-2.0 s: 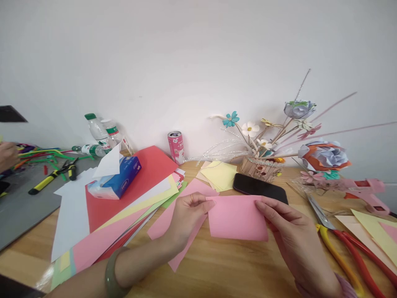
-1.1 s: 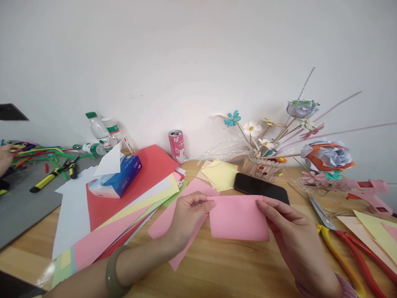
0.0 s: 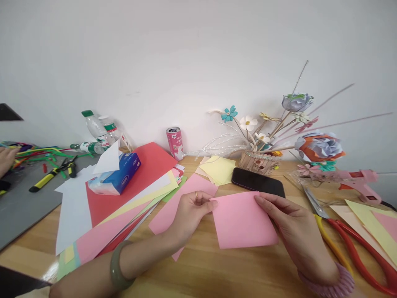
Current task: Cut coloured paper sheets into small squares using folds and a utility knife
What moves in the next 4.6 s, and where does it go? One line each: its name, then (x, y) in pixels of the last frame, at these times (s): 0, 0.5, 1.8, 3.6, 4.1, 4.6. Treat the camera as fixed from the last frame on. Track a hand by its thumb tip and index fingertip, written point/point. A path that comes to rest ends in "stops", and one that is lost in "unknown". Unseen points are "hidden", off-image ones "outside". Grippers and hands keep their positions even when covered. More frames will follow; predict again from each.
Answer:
pink paper sheet folded into squares: (244, 220) (244, 221) (248, 238) (241, 249) (240, 245) (239, 249)
left hand: (219, 201)/(216, 206) (219, 202)/(216, 207) (218, 220)/(218, 224) (236, 234)/(249, 227) (243, 259)/(256, 245) (243, 260)/(252, 242)
right hand: (255, 196)/(253, 194) (259, 199)/(255, 196) (250, 206)/(246, 211) outside/(225, 277) outside/(225, 278) outside/(269, 275)

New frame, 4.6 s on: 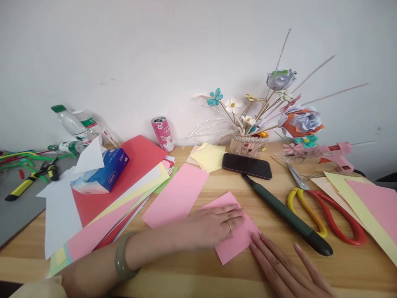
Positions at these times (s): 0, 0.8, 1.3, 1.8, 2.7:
pink paper sheet folded into squares: (231, 227) (229, 226) (229, 224) (225, 226) (223, 229)
dark green utility knife: (288, 215) (288, 215) (288, 215) (288, 215) (311, 277)
left hand: (234, 236)/(243, 219) (203, 284)/(226, 263) (199, 281)/(226, 264) (211, 281)/(236, 270) (218, 244)/(226, 241)
right hand: (264, 290)/(256, 245) (261, 291)/(260, 242) outside/(239, 254) (286, 264)/(281, 226) (319, 284)/(302, 242)

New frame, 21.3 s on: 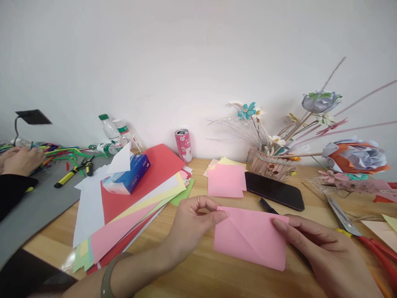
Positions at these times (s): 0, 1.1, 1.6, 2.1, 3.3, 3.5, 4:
long pink paper strip: (251, 238) (231, 240) (230, 240) (230, 240) (231, 240) (229, 240) (221, 233)
left hand: (228, 214)/(219, 212) (216, 254)/(214, 261) (227, 260)/(232, 261) (228, 254)/(232, 252) (231, 249)/(225, 217) (230, 247)/(216, 209) (210, 234)/(217, 231)
right hand: (273, 220)/(266, 222) (265, 270)/(252, 268) (261, 269)/(246, 268) (259, 268)/(247, 268) (252, 252)/(236, 226) (251, 252)/(235, 227) (257, 269)/(247, 256)

